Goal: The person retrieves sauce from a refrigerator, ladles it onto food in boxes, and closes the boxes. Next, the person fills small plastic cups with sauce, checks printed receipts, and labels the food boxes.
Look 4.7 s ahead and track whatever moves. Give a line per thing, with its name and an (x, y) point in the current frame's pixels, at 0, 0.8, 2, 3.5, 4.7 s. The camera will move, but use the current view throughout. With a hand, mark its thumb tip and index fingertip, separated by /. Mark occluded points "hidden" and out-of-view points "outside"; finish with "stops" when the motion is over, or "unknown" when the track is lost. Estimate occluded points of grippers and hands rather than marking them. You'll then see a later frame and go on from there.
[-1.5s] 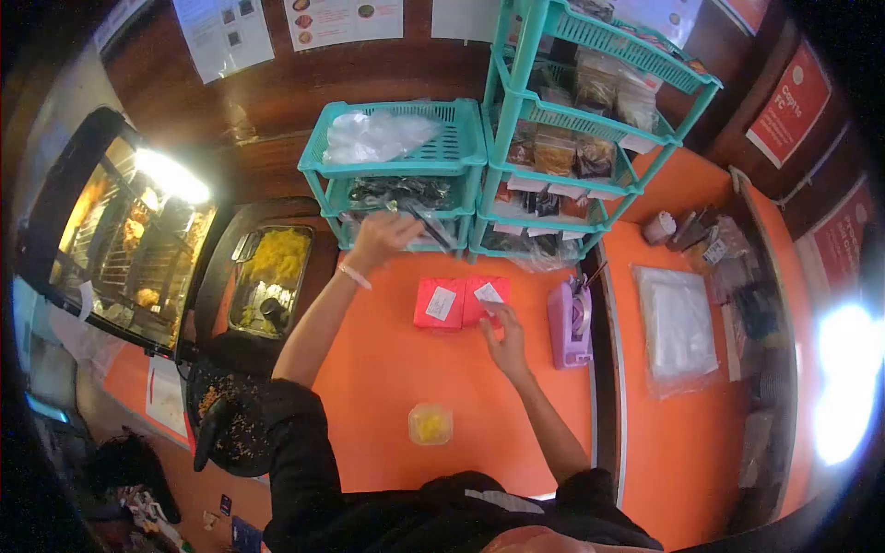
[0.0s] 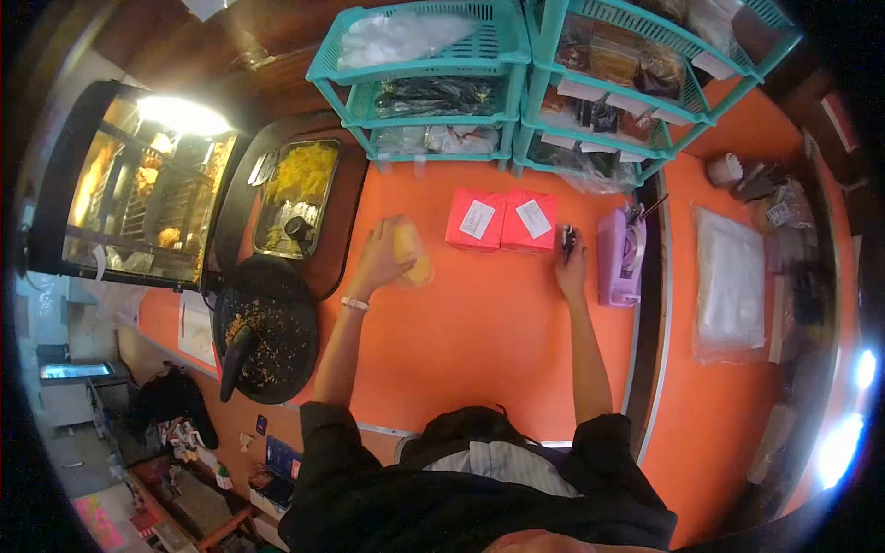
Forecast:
small plastic cup of yellow sauce: (411, 254) (430, 217) (438, 216) hidden hidden
black cutlery in clear wrapper: (568, 242) (547, 262) stops
clear sachet of dark green condiment: hidden hidden (618, 172) (424, 221) (427, 222)
clear sachet of dark green condiment: hidden hidden (627, 178) (520, 195) (485, 270)
left hand: (417, 265)/(411, 225) (434, 238)/(438, 195) (451, 241)/(428, 195) (415, 212)/(403, 190) (476, 285)/(469, 259)
right hand: (559, 250)/(576, 227) (541, 234)/(552, 210) (621, 189)/(632, 181) (531, 193)/(529, 181) (476, 264)/(482, 267)

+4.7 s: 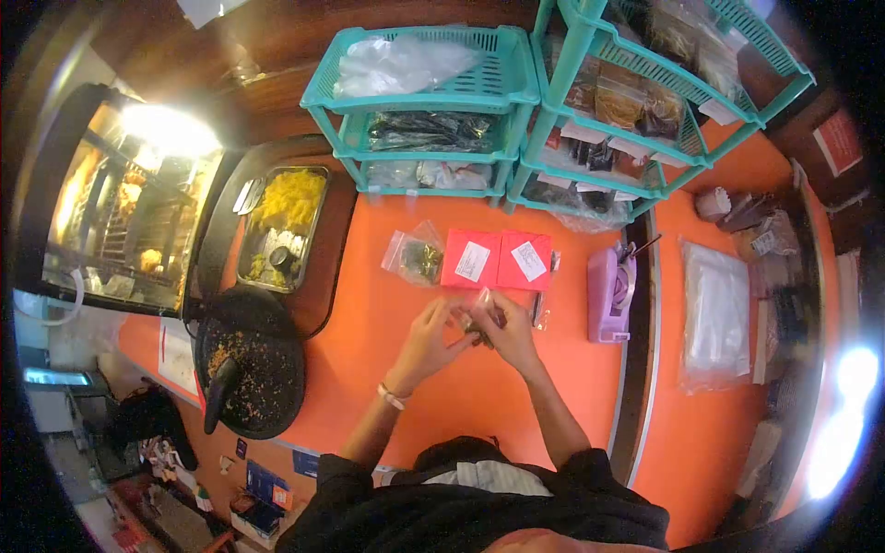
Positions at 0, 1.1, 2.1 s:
clear sachet of dark green condiment: (483, 318) (301, 513) (152, 465)
left hand: (473, 333)/(467, 307) (305, 523)/(306, 519) (151, 468)/(152, 465)
right hand: (473, 312)/(479, 314) (304, 514)/(313, 516) (152, 464)/(154, 465)

